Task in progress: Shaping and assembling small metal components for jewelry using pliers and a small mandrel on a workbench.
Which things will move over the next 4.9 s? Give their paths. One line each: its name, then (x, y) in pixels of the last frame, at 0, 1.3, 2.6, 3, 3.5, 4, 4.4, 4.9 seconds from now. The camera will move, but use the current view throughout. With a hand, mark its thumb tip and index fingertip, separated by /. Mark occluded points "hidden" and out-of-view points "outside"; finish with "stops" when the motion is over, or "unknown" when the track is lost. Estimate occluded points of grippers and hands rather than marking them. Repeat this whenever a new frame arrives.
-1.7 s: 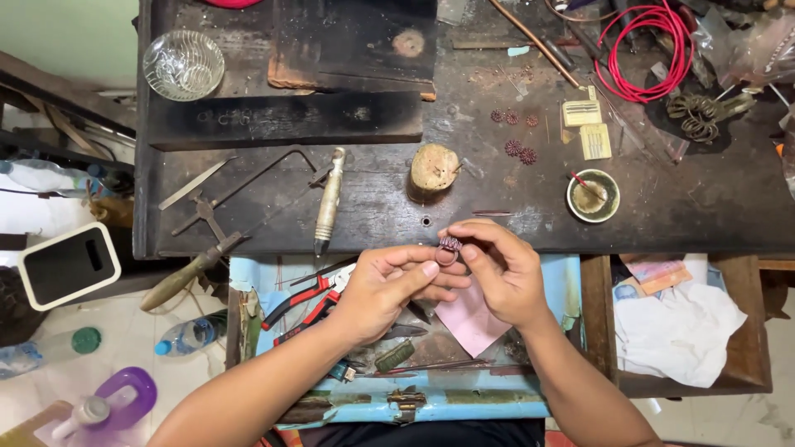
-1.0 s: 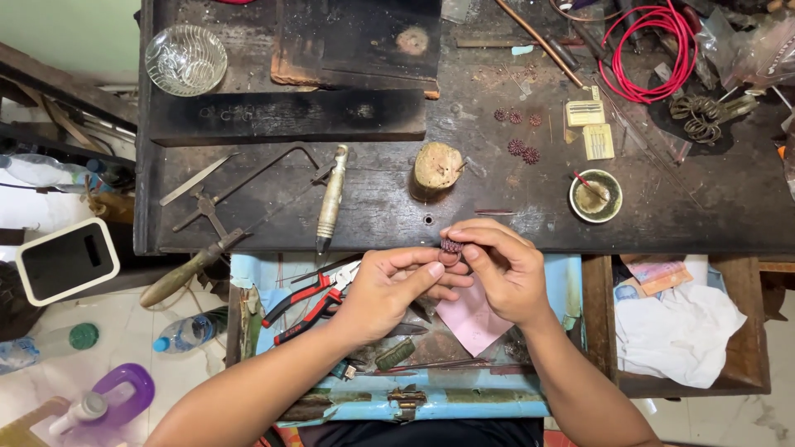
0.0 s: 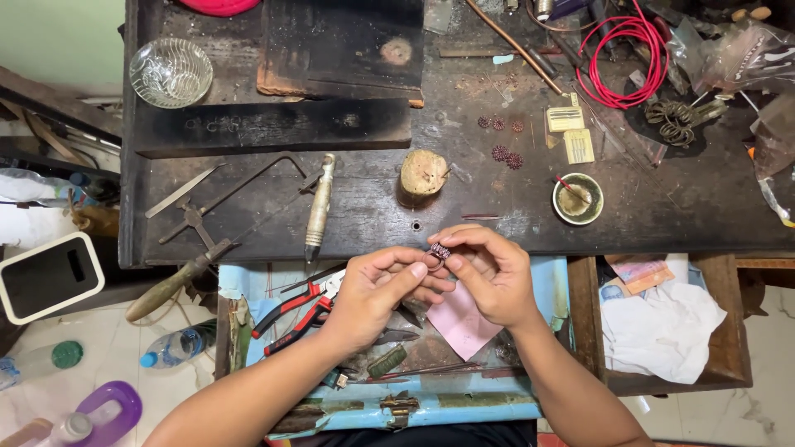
dark red beaded ring setting: (439, 251) (439, 258) (495, 198) (490, 204) stops
open copper ring band: (434, 262) (428, 262) (409, 254) (414, 265) (431, 268) (436, 276) stops
left hand: (423, 268)/(437, 261) (416, 265)/(432, 264) (401, 257)/(414, 247) (407, 259)/(418, 251) (423, 271)/(431, 266) (423, 280)/(430, 274) (423, 285)/(435, 282) (425, 282)/(435, 283)
right hand: (448, 255)/(445, 244) (445, 263)/(443, 246) (498, 203)/(500, 187) (493, 209)/(498, 191) (441, 271)/(437, 265) (457, 268)/(443, 268) (443, 278)/(444, 288) (447, 276)/(445, 288)

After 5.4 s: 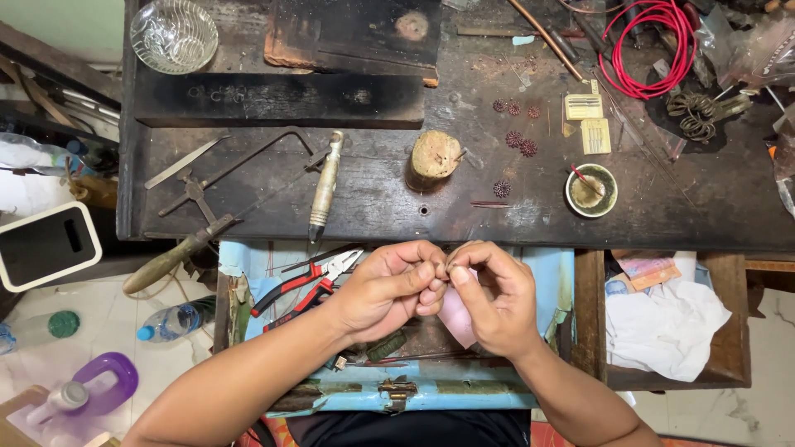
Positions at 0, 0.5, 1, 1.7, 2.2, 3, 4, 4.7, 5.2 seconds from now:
dark red beaded ring setting: (501, 189) (501, 189) (501, 189) (501, 189) (501, 189) (502, 191) (451, 252) stops
open copper ring band: (443, 269) (435, 265) (443, 258) (444, 255) (444, 255) (441, 251) (445, 262) stops
left hand: (434, 268)/(444, 270) (430, 256)/(443, 254) (428, 256)/(450, 252) (427, 256)/(453, 253) (431, 255)/(456, 253) (427, 260)/(450, 248) (434, 262)/(447, 266) (430, 259)/(447, 260) (433, 263)/(455, 258)
right hand: (457, 265)/(453, 276) (433, 273)/(446, 249) (430, 273)/(454, 222) (435, 273)/(448, 229) (434, 273)/(447, 229) (506, 199)/(504, 181) (460, 255)/(456, 244) (453, 261)/(451, 244) (462, 249)/(452, 242)

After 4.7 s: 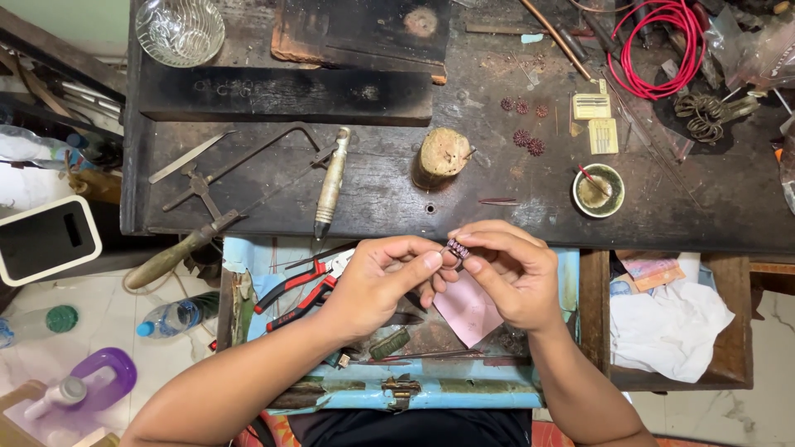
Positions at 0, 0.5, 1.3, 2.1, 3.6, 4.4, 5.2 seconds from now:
dark red beaded ring setting: (457, 248) (460, 248) (459, 252) (459, 251) (458, 250) (457, 247) (515, 183)
open copper ring band: (450, 258) (454, 259) (453, 262) (453, 261) (453, 261) (452, 259) (407, 224)
left hand: (438, 257)/(454, 258) (440, 260)/(463, 256) (438, 263)/(462, 257) (438, 264)/(462, 258) (439, 264)/(462, 256) (443, 262)/(461, 255) (404, 223)/(401, 219)
right hand: (461, 259)/(459, 242) (470, 247)/(460, 240) (470, 249)/(459, 244) (470, 249)/(458, 245) (469, 248)/(457, 244) (467, 245)/(457, 240) (521, 184)/(518, 176)

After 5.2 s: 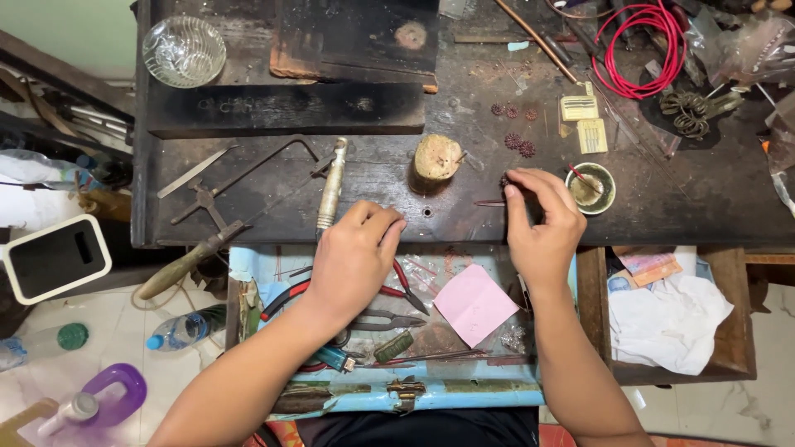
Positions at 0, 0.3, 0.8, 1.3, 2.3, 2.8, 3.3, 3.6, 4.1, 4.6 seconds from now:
open copper ring band: (404, 226) (389, 215) hidden hidden (388, 200) (393, 205) (375, 146) (366, 117) (359, 103) (359, 103)
short copper wire strip: (492, 204) (492, 204) (492, 204) (486, 196) (477, 209) (474, 214) (463, 220) (464, 219) (461, 223) (439, 240)
left hand: (401, 225)/(398, 221) (372, 229)/(370, 199) (387, 230)/(381, 211) (384, 225)/(384, 223) (384, 211)/(386, 208) (391, 220)/(393, 217) (376, 177)/(377, 173) (367, 124)/(362, 96) (359, 136)/(357, 114) (431, 251)/(435, 238)
right hand: (511, 183)/(508, 175) (508, 186)/(511, 169) (497, 205)/(496, 195) (499, 201)/(499, 196) (488, 211)/(488, 211) (482, 217)/(485, 213) (469, 226)/(475, 213) (467, 223)/(472, 213) (463, 227)/(470, 220) (445, 241)/(455, 224)

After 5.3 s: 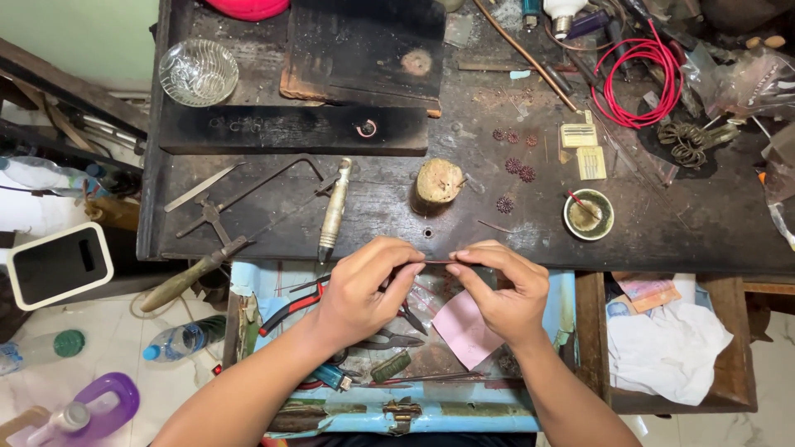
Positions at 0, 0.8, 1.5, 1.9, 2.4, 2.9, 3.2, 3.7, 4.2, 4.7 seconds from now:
short copper wire strip: (436, 261) (435, 258) (437, 257) (436, 258) (438, 260) (455, 242) (451, 243) (448, 249) (424, 272) (427, 295)
small metal mandrel: (334, 210) (334, 210) (334, 210) (334, 210) (334, 210) (334, 212) (369, 230) (433, 282) (429, 281) (426, 272)
left hand: (420, 261)/(424, 262) (417, 255)/(423, 256) (415, 254)/(423, 255) (415, 255)/(423, 256) (417, 259)/(423, 258) (352, 238)/(320, 221) (376, 256)/(358, 221) (441, 304)/(430, 283) (443, 314)/(433, 288) (441, 313)/(428, 280)
right hand: (449, 263)/(458, 258) (453, 264)/(463, 255) (458, 263)/(471, 251) (455, 261)/(460, 258) (456, 265)/(461, 258) (477, 250)/(482, 242) (474, 251)/(479, 242) (465, 256)/(470, 247) (443, 277)/(449, 267) (439, 297)/(442, 294)

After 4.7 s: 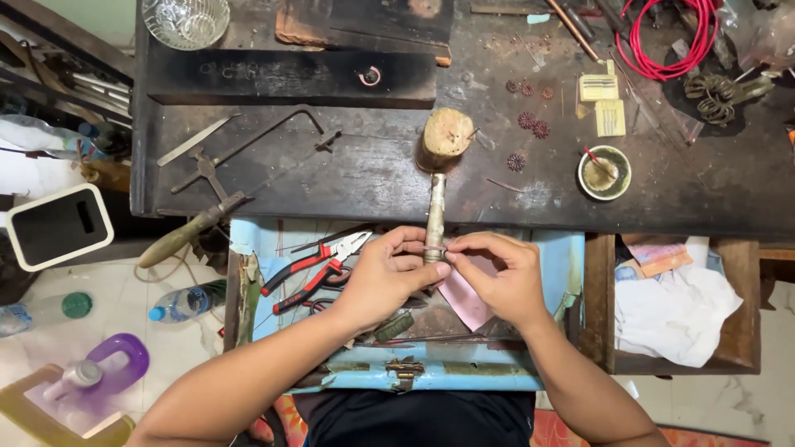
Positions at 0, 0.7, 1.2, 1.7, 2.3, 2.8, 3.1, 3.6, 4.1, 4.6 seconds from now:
small metal mandrel: (435, 228) (435, 229) (437, 230) (437, 232) (437, 230) (437, 229) (436, 228) (437, 229) (437, 233) (447, 242)
left hand: (450, 269)/(436, 238) (429, 263)/(421, 244) (432, 263)/(424, 248) (428, 250)/(427, 248) (423, 247)/(425, 246) (407, 234)/(424, 244) (407, 232)/(425, 245) (427, 246)/(426, 246) (427, 250)/(432, 237) (430, 262)/(439, 240)
right hand: (449, 253)/(452, 250) (449, 254)/(454, 239) (450, 251)/(453, 241) (450, 252)/(453, 242) (430, 267)/(449, 238) (433, 268)/(451, 242) (441, 261)/(450, 244) (449, 252)/(451, 251) (442, 256)/(447, 225) (445, 268)/(455, 235)

